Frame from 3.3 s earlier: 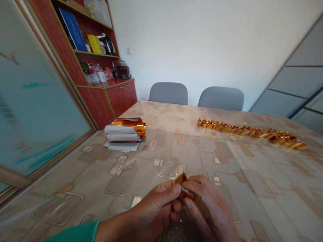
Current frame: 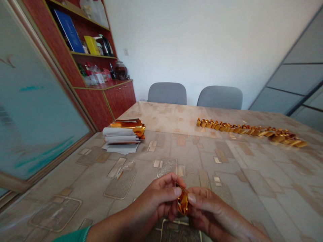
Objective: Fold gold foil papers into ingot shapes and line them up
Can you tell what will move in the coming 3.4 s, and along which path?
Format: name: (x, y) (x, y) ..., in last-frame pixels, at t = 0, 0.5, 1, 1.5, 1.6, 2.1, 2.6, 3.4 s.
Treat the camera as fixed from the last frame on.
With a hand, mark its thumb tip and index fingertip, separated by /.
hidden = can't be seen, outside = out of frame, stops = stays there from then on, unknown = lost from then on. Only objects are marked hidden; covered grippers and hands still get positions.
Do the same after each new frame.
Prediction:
gold foil paper ingot: (183, 200) (186, 197) (187, 198) (187, 199) (186, 197) (181, 204) (185, 194) (184, 188)
left hand: (184, 191)/(183, 189) (183, 191)/(182, 191) (182, 196)/(182, 191) (181, 196)/(179, 193) (182, 194)/(180, 195) (183, 207)/(181, 188) (181, 212)/(186, 183) (185, 195)/(181, 183)

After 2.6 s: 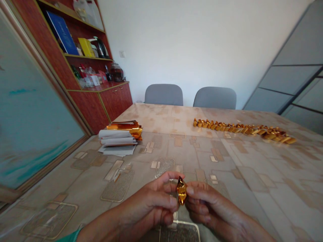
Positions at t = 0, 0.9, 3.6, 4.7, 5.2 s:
gold foil paper ingot: (181, 191) (180, 185) (266, 137) (262, 135) (262, 135)
left hand: (179, 210)/(183, 182) (182, 194)/(179, 182) unknown
right hand: (188, 192)/(193, 200) (182, 197)/(175, 183) (261, 141)/(264, 137) (194, 192)/(189, 197) (196, 184)/(193, 194)

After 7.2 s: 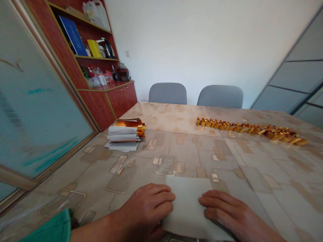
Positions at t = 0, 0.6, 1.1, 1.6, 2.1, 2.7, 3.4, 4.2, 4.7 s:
gold foil sheet with white back: (188, 205) (190, 189) stops
left hand: (170, 219)/(172, 213) (173, 192)/(181, 186) (179, 220)/(188, 197) (178, 227)/(188, 198) (177, 225)/(189, 199) (175, 221)/(190, 197) (166, 234)/(184, 201) outside/(193, 204) outside/(187, 204)
right hand: (213, 225)/(205, 222) (199, 184)/(202, 192) (196, 179)/(202, 187) (198, 179)/(202, 188) (199, 180)/(202, 187) (195, 208)/(187, 205) (205, 221)/(193, 201) (200, 221)/(193, 201) (213, 225)/(204, 203)

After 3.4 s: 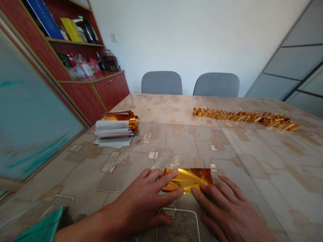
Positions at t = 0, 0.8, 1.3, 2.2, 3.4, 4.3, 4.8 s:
left hand: (165, 226)/(183, 193) outside/(192, 195) outside/(186, 196) (163, 212)/(173, 196) (169, 185)/(168, 186) (172, 185)/(164, 182) (172, 185)/(163, 181)
right hand: (206, 213)/(192, 193) (200, 213)/(192, 193) (213, 215)/(203, 194) (220, 206)/(206, 195) (184, 186)/(187, 198) (186, 187)/(187, 195) (186, 186)/(181, 186)

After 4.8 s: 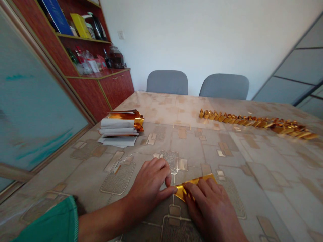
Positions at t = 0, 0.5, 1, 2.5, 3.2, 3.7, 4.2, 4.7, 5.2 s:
gold foil sheet with white back: (192, 186) (192, 185) (190, 188) (195, 187) (196, 190) (192, 190) (188, 220) (188, 187) (183, 186)
left hand: (177, 190)/(168, 185) (180, 202)/(183, 201) (176, 215)/(186, 206) (171, 212)/(186, 204) (189, 228)/(193, 208) (176, 207)/(185, 200) (187, 232)/(187, 231) (189, 226)/(186, 217) (177, 199)/(175, 202)
right hand: (192, 193)/(186, 192) (188, 192)/(185, 190) (189, 200)/(184, 188) (201, 220)/(187, 202) (217, 211)/(202, 198) (214, 219)/(199, 206) outside/(188, 238) (192, 225)/(186, 202) (188, 211)/(184, 202)

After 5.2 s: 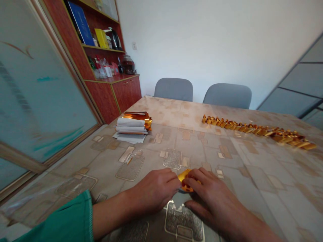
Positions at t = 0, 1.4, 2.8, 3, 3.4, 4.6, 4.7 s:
gold foil sheet with white back: (185, 179) (183, 180) (184, 178) (185, 178) (185, 179) (193, 179) (195, 183)
left hand: (180, 189)/(178, 193) (172, 186)/(170, 185) (181, 186)/(178, 186) (182, 186)/(177, 188) (180, 194)/(186, 192) (190, 186)/(197, 182) (188, 186)/(195, 180)
right hand: (189, 201)/(185, 193) (187, 186)/(187, 194) (183, 179)/(187, 185) (184, 184)/(189, 188) (191, 189)/(188, 192) (202, 212)/(189, 186) (206, 194)/(197, 175)

